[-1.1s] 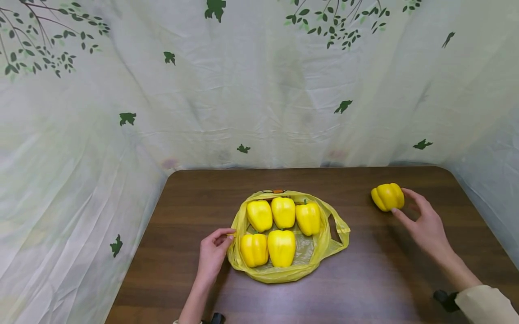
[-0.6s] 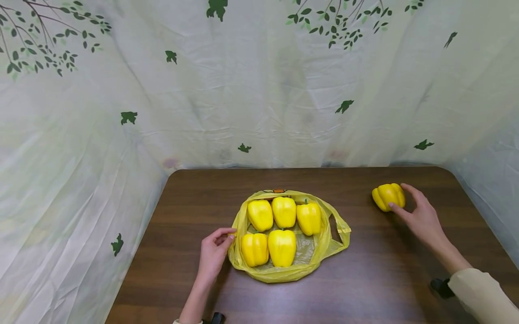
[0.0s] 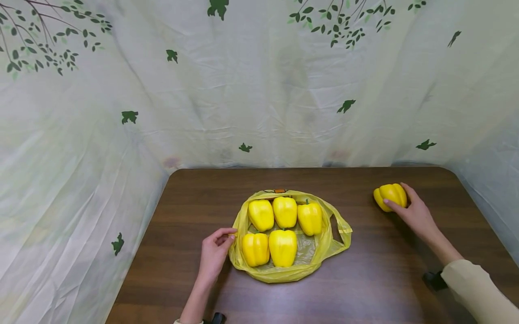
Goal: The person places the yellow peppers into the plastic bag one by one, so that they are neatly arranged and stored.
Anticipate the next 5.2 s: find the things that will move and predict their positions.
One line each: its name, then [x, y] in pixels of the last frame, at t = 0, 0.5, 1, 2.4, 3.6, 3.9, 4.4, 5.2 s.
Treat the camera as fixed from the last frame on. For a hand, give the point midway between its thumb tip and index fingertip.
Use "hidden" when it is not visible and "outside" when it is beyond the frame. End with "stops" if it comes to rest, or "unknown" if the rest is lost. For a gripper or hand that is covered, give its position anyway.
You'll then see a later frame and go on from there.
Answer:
yellow bell pepper: [390, 196] [390, 198] [393, 202] [389, 223] [361, 234] [354, 237] [341, 238] [322, 239]
right hand: [387, 191] [386, 192] [390, 196] [388, 218] [358, 229] [349, 229] [336, 231] [317, 233]

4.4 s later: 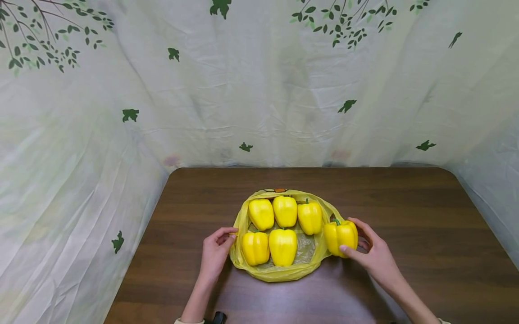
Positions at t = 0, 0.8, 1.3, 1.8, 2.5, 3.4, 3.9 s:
yellow bell pepper: [341, 238] [322, 238] [313, 241] [313, 243] [312, 244] stops
right hand: [336, 230] [317, 233] [308, 237] [305, 238] [306, 237] [302, 237] [302, 238]

